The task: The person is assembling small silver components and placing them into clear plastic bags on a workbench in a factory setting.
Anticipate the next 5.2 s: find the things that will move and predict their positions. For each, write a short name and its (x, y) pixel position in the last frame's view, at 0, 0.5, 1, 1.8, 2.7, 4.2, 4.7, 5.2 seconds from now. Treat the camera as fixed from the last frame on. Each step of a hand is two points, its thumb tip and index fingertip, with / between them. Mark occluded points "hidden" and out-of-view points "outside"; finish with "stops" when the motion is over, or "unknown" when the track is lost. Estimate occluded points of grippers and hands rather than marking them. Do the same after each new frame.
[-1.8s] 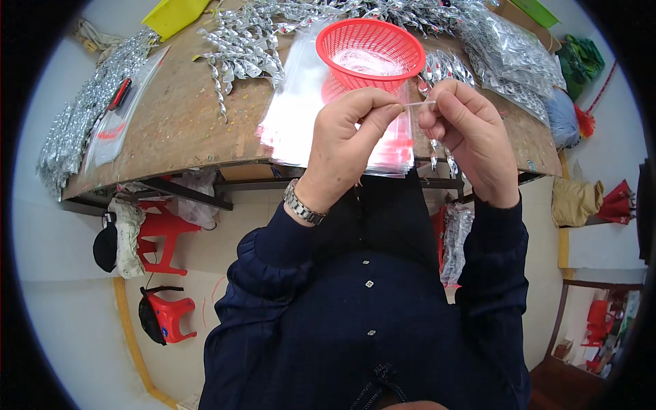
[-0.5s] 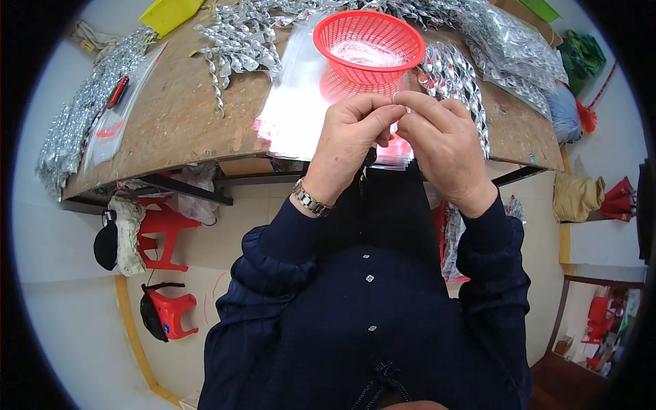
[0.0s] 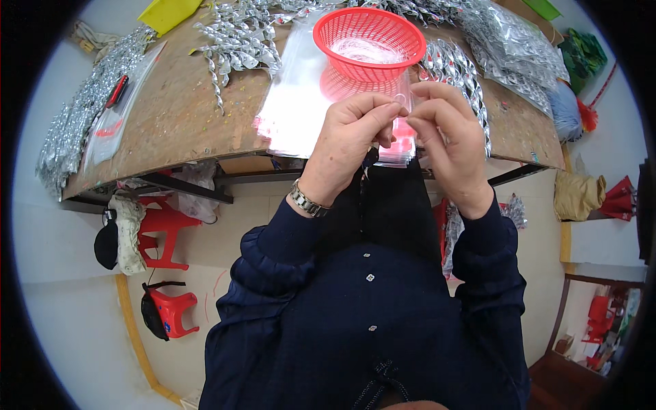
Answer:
silver spiral strip: (364, 178) (365, 180) (365, 180) hidden hidden (362, 188) (364, 199) (363, 184)
thin white string: (401, 99) (407, 107) (411, 111) (407, 108) (412, 116) (422, 117) (437, 121) (421, 110)
left hand: (393, 106)/(404, 111) (399, 112)/(409, 117) (404, 119)/(414, 125) (401, 116)/(409, 118) (404, 127)/(409, 125) (388, 121)/(394, 127) (415, 135)/(420, 140) (389, 122)/(395, 130)
right hand: (417, 120)/(419, 116) (422, 112)/(423, 111) (419, 110)/(417, 108) (423, 118)/(421, 111) (425, 123)/(427, 116) (481, 97)/(475, 97) (474, 90)/(468, 89) (471, 89)/(467, 74)

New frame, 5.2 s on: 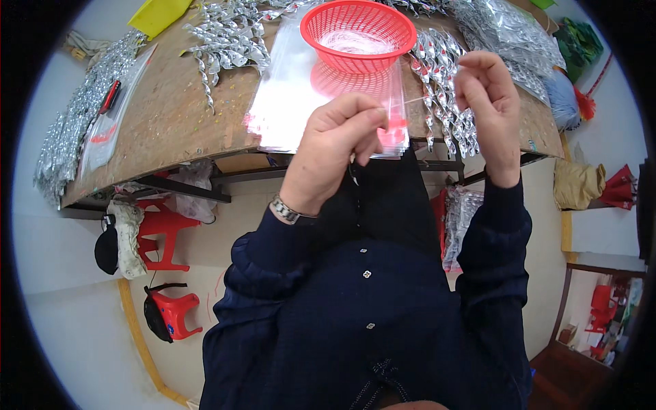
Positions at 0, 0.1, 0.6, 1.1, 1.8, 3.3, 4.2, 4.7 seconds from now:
silver spiral strip: (355, 178) (352, 179) (355, 180) (354, 180) (363, 199) (461, 129) hidden hidden
thin white string: (412, 100) (410, 102) (400, 111) (405, 109) (427, 135) hidden hidden hidden
left hand: (379, 113)/(386, 121) (363, 113)/(371, 120) (376, 113)/(384, 120) (360, 111)/(365, 121) (389, 162)/(394, 164) (365, 119)/(373, 113) (263, 63)/(261, 52) (266, 61)/(262, 56)
right hand: (464, 77)/(459, 62) (478, 75)/(472, 63) (428, 113)/(420, 106) (452, 100)/(453, 103) (464, 112)/(463, 113) (448, 77)/(452, 79) (438, 70)/(440, 61) (454, 73)/(452, 62)

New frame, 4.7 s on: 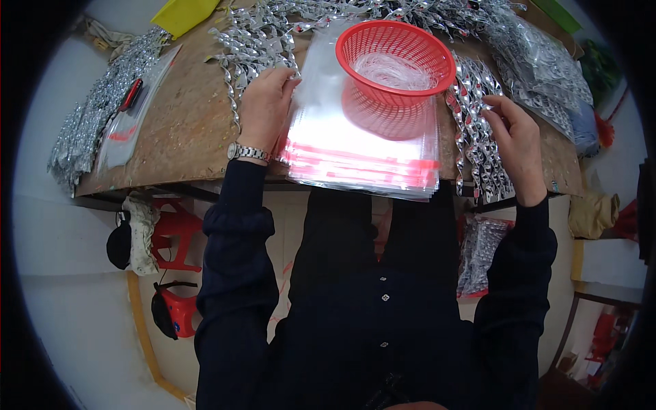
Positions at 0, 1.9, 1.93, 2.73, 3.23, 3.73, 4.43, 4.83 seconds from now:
silver spiral strip: hidden (309, 125) (313, 128) (326, 158) stops
left hand: (297, 81)/(293, 75) (325, 130)/(324, 110) (326, 132)/(327, 114) (345, 152)/(353, 150) stops
right hand: (489, 113)/(488, 100) (419, 65)/(419, 59) (415, 65)/(416, 60) (402, 64)/(402, 64) (405, 74)/(408, 69) (402, 61)/(408, 56) (401, 48)/(407, 50) (407, 45)/(411, 46)

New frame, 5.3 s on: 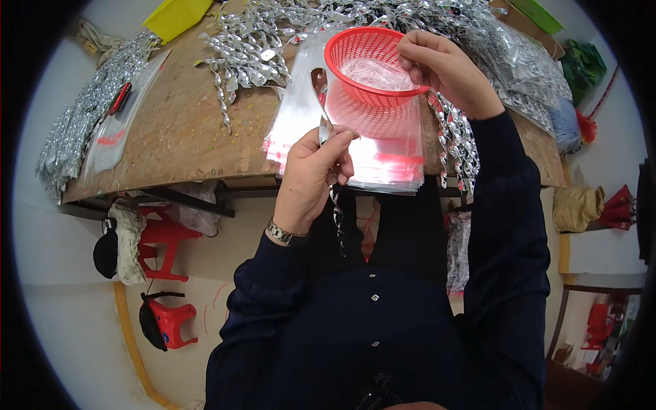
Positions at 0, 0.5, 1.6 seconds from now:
silver spiral strip: (328, 149) (355, 152) (343, 163)
thin white string: (397, 57) (382, 125) (402, 194)
left hand: (345, 133)/(352, 136) (369, 121)/(384, 130) (361, 129)/(358, 133)
right hand: (402, 46)/(403, 57) (398, 149)/(401, 152) (425, 219)/(429, 220)

